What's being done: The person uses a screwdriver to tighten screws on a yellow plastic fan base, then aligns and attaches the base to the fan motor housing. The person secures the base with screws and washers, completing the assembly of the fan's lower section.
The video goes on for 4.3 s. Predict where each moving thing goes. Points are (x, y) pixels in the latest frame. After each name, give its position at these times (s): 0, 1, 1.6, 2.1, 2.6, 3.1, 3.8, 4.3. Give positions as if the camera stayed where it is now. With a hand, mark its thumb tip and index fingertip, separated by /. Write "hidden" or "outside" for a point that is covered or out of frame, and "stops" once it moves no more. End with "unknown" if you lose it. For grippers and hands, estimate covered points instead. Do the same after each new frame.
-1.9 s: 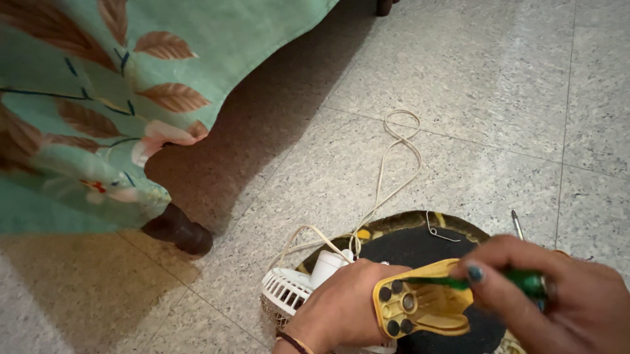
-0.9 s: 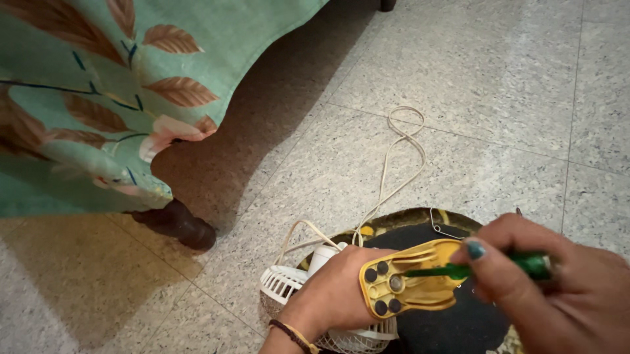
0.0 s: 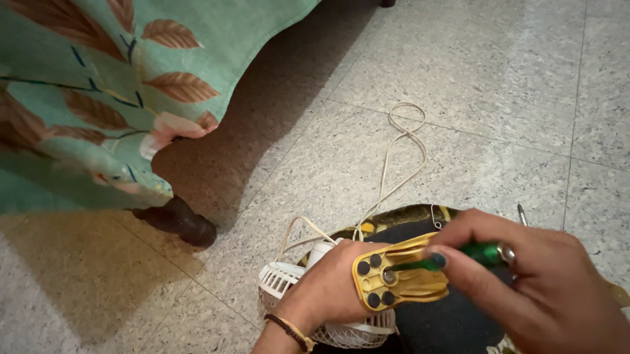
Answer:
small white fan with yellow clip base: (387, 278) (380, 270) (389, 271) (385, 272) (382, 262) (380, 255) (374, 255) (379, 259)
green screwdriver: (455, 260) (442, 254) (442, 230) (452, 247) (453, 274) (451, 258) (451, 271) (446, 248)
left hand: (404, 304)/(400, 276) (397, 296)/(399, 267) (401, 296)/(403, 269) (399, 295)/(400, 267) (402, 288)/(393, 267) (408, 280)/(402, 257) (402, 279)/(404, 251) (404, 287)/(398, 260)
right hand: (450, 265)/(446, 255) (430, 254)/(429, 248) (427, 223)/(431, 238) (438, 257)/(435, 243) (444, 301)/(422, 276) (446, 268)/(436, 250) (461, 296)/(421, 260) (434, 268)/(420, 245)

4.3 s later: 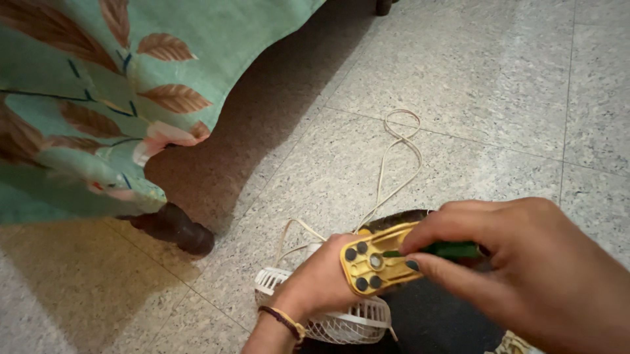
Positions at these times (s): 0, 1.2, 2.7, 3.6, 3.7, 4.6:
small white fan with yellow clip base: (373, 264) (376, 263) (353, 255) (360, 231) (362, 231) (352, 240)
green screwdriver: (436, 251) (429, 241) (488, 246) (444, 243) (449, 245) (489, 261)
left hand: (397, 290)/(391, 264) (403, 292)/(398, 266) (385, 276)/(380, 253) (391, 247)/(382, 230) (392, 247)/(386, 228) (387, 255)/(380, 240)
right hand: (425, 270)/(411, 248) (448, 258)/(425, 244) (516, 254)/(493, 235) (447, 248)/(430, 232) (439, 278)/(415, 243) (469, 258)/(469, 260)

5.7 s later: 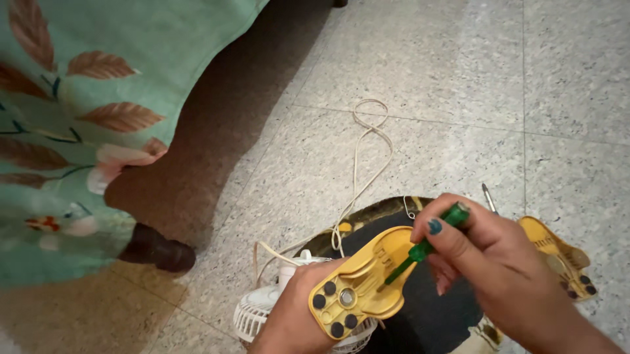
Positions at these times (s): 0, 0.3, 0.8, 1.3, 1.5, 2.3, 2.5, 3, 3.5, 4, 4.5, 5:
small white fan with yellow clip base: (345, 298) (346, 314) (348, 322) (348, 320) (346, 320) (341, 320) (338, 321) (324, 314) (297, 286) (289, 285) stops
green screwdriver: (423, 248) (415, 264) (433, 257) (432, 256) (437, 245) (448, 249) (438, 254) (457, 245) (422, 298) (428, 296) (422, 293) (415, 294)
left hand: (373, 312)/(373, 274) (371, 327)/(372, 297) (371, 332)/(373, 299) (370, 329)/(366, 305) (368, 330)/(369, 303) (365, 334)/(366, 299) (364, 338)/(365, 299) (362, 326)/(366, 291) (337, 296)/(330, 262) (331, 295)/(323, 264) stops
right hand: (435, 221)/(422, 234) (427, 233)/(416, 249) (449, 226)/(439, 245) (448, 220)/(437, 240) (453, 216)/(439, 236) (464, 221)/(450, 238) (460, 232)/(447, 247) (479, 227)/(465, 245) (417, 300)/(426, 287) (426, 300)/(417, 283) (420, 300)/(411, 282) (414, 299)/(406, 280)

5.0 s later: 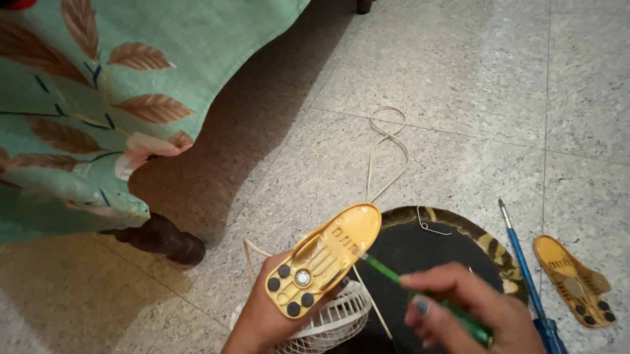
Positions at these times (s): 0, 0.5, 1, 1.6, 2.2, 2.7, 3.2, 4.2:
small white fan with yellow clip base: (302, 280) (311, 255) (321, 256) (323, 269) outside outside outside (422, 353)
green screwdriver: (428, 300) (451, 213) (347, 208) (344, 201) (380, 282) hidden hidden (462, 183)
left hand: (341, 294)/(335, 263) (357, 269)/(347, 239) (366, 285)/(347, 229) (380, 288)/(374, 250) outside/(362, 346) outside/(435, 304) outside/(403, 305) (428, 306)/(408, 275)
right hand: (426, 304)/(419, 284) (439, 231)/(432, 204) (343, 220)/(327, 190) (328, 217)/(315, 197) (386, 326)/(386, 305) (449, 280)/(437, 248) (451, 232)/(432, 228) (444, 207)/(425, 212)

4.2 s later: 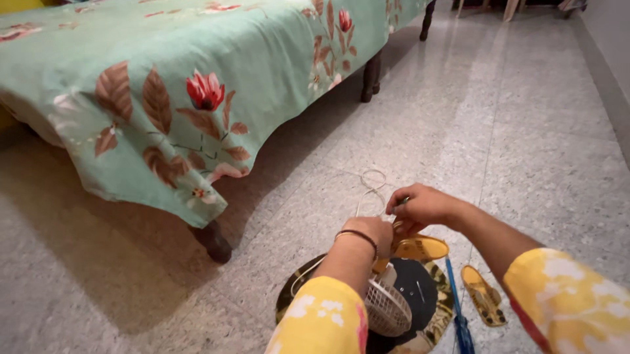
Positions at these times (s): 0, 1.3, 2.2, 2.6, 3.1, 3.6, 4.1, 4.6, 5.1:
small white fan with yellow clip base: (384, 265) (382, 259) (382, 259) (378, 260) (364, 245) (347, 243) (347, 222) (345, 198) (350, 203)
green screwdriver: (402, 203) (408, 169) (404, 213) (406, 211) (405, 211) (403, 215) (402, 205) (390, 239) hidden
left hand: (388, 247)/(382, 240) (378, 243)/(377, 236) (384, 254)/(382, 243) (384, 257)/(380, 244) (362, 250)/(357, 228) (355, 243)/(344, 228) (355, 215)/(337, 200) (354, 202)/(341, 193) (364, 208)/(351, 199)
right hand: (395, 210)/(389, 212) (407, 179)/(400, 175) (400, 228)/(397, 221) (396, 226)/(394, 221) (399, 218)/(398, 219) (403, 220)/(402, 217) (406, 217)/(414, 215) (397, 260)/(398, 263) (358, 305)/(351, 297)

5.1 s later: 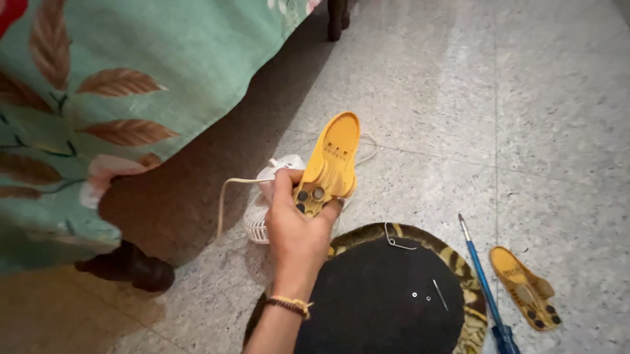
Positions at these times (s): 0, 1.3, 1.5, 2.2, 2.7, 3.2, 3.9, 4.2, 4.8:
small white fan with yellow clip base: (311, 192) (295, 240) (303, 258) (333, 268) (331, 266) (324, 286) stops
metal torsion spring: (393, 241) (393, 241) (393, 241) (398, 236) (416, 230) (367, 276) (362, 276) (362, 276) (371, 283)
left hand: (340, 198)/(311, 182) (308, 260)/(299, 224) (306, 286)/(305, 253) (376, 274)/(366, 236) (362, 276)/(359, 237) (359, 316)/(362, 272) (353, 299)/(356, 286) (353, 299)/(358, 283) (350, 293)/(351, 279)
right hand: (348, 340)/(337, 325) (418, 295)/(421, 295) (421, 284)/(423, 283) (415, 251)/(406, 244) (431, 231)/(423, 232) (375, 270)/(369, 272) (371, 280)/(370, 274) (370, 281)/(369, 278) (377, 286)/(365, 276)

